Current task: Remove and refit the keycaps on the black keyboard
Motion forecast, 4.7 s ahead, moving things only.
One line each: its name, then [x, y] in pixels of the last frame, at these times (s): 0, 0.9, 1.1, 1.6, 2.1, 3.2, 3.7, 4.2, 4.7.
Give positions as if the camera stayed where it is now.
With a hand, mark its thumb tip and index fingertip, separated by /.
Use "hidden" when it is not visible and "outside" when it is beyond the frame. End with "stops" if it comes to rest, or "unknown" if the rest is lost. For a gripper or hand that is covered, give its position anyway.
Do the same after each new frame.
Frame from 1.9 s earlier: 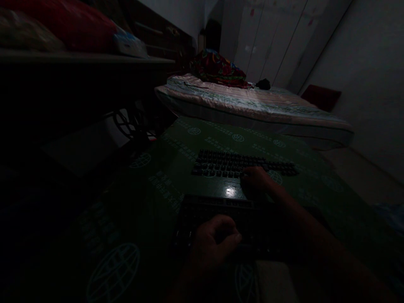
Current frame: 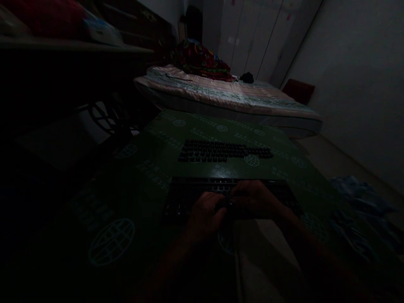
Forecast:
small black keycap: hidden hidden hidden hidden hidden [222, 192] [221, 189] [230, 160] [229, 161]
left hand: [223, 209]/[227, 204] [225, 208]/[231, 201] [227, 208]/[231, 202] [230, 207]/[231, 205] [229, 207]/[233, 201] [221, 194]/[223, 189] [220, 195]/[221, 191] [223, 197]/[222, 194] [223, 199]/[224, 196]
right hand: [233, 201]/[230, 202] [232, 198]/[228, 200] [231, 199]/[228, 200] [230, 201]/[232, 200] [235, 196]/[240, 199] [231, 189]/[223, 188] [228, 198]/[221, 198] [232, 162]/[229, 159] [230, 163]/[228, 161]

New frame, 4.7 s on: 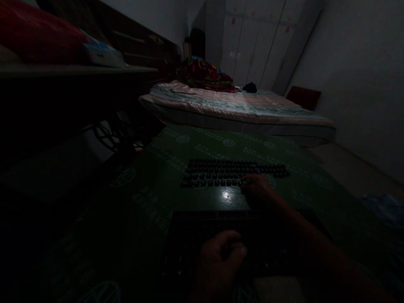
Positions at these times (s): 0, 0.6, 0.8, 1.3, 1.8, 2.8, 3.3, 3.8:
left hand: [242, 248]/[241, 239] [243, 250]/[241, 240] [243, 250]/[242, 240] [243, 250]/[242, 241] [245, 247]/[243, 237] [249, 255]/[252, 244] [250, 268]/[255, 259] [249, 254]/[258, 243]
right hand: [243, 185]/[240, 181] [243, 185]/[240, 180] [243, 184]/[240, 179] [242, 184]/[240, 179] [287, 176]/[275, 185] [267, 254]/[264, 256] [266, 251]/[259, 251] [262, 252]/[256, 252]

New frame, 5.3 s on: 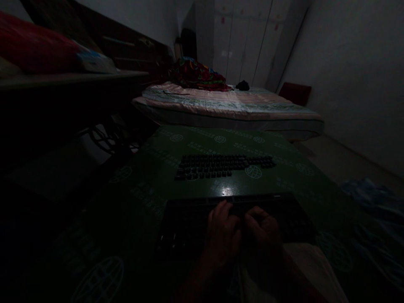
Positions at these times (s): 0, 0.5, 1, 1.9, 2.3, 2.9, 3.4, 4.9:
small black keycap: hidden [238, 222] [228, 213] [235, 173] stops
left hand: [237, 233]/[239, 226] [234, 225]/[239, 219] [231, 217]/[226, 215] [234, 220]/[233, 221] [234, 223]/[234, 223] [234, 223]/[234, 223] [234, 223]/[235, 223] [238, 225]/[240, 224]
right hand: [245, 215]/[244, 224] [245, 225]/[240, 228] [236, 225]/[226, 218] [238, 175]/[234, 174] [236, 175]/[232, 173] [236, 175]/[232, 174] [236, 175]/[232, 172] [252, 227]/[253, 227]

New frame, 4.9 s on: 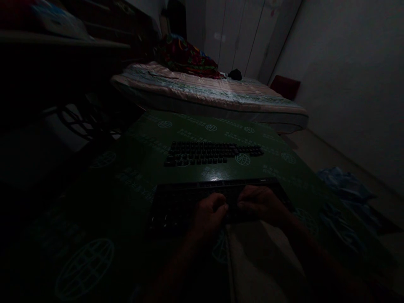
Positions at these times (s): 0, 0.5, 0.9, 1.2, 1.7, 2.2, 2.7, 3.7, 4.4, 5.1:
small black keycap: hidden hidden hidden hidden hidden [235, 198] [231, 192] [232, 160] [228, 160] [228, 160]
left hand: [226, 205]/[228, 205] [226, 207]/[229, 204] [229, 211]/[234, 207] [230, 211]/[233, 205] [231, 212]/[237, 206] [230, 202]/[234, 202] [227, 198]/[225, 196] [226, 198]/[224, 197] [228, 204]/[228, 203] [228, 203]/[229, 203]
right hand: [239, 206]/[240, 207] [237, 205]/[236, 207] [234, 203]/[233, 208] [234, 200]/[235, 205] [237, 200]/[241, 208] [238, 198]/[240, 206] [237, 197]/[229, 199] [234, 162]/[231, 162] [231, 162]/[227, 161] [231, 162]/[228, 162]

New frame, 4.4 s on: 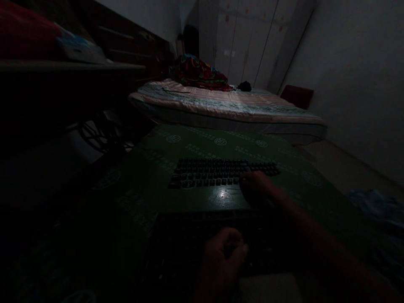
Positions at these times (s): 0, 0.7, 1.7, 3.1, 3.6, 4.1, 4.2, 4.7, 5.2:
left hand: [244, 247]/[244, 245] [245, 247]/[245, 246] [245, 249]/[245, 246] [244, 241]/[243, 238] [246, 244]/[246, 240] [247, 247]/[248, 243] [247, 247]/[248, 242] [248, 249]/[251, 247] [260, 257]/[268, 237]
right hand: [245, 181]/[240, 179] [244, 182]/[241, 181] [245, 182]/[241, 181] [295, 251]/[290, 242] [291, 248]/[287, 248] [277, 240]/[273, 239] [275, 240]/[271, 239] [268, 234]/[266, 243] [262, 226]/[261, 238]

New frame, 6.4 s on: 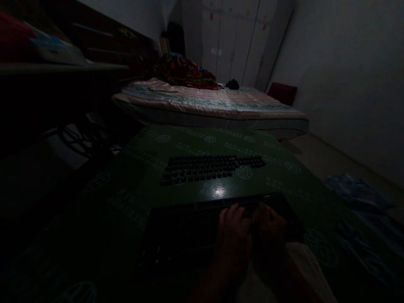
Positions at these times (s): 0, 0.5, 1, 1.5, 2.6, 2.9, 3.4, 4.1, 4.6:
wide black keycap: [251, 217] [253, 220] [271, 213] [277, 210] [238, 210] [240, 180] [238, 174] stops
left hand: [248, 233]/[253, 224] [248, 227]/[250, 224] [233, 210]/[233, 206] [237, 214]/[234, 210] [235, 212]/[231, 207] [235, 212]/[228, 205] [236, 215]/[232, 209] [229, 210]/[227, 206] [231, 211]/[229, 208]
right hand: [259, 204]/[254, 218] [268, 206]/[256, 219] [283, 204]/[269, 213] [295, 200]/[282, 201] [243, 216]/[235, 214] [246, 183]/[241, 181] [243, 174]/[239, 172] stops

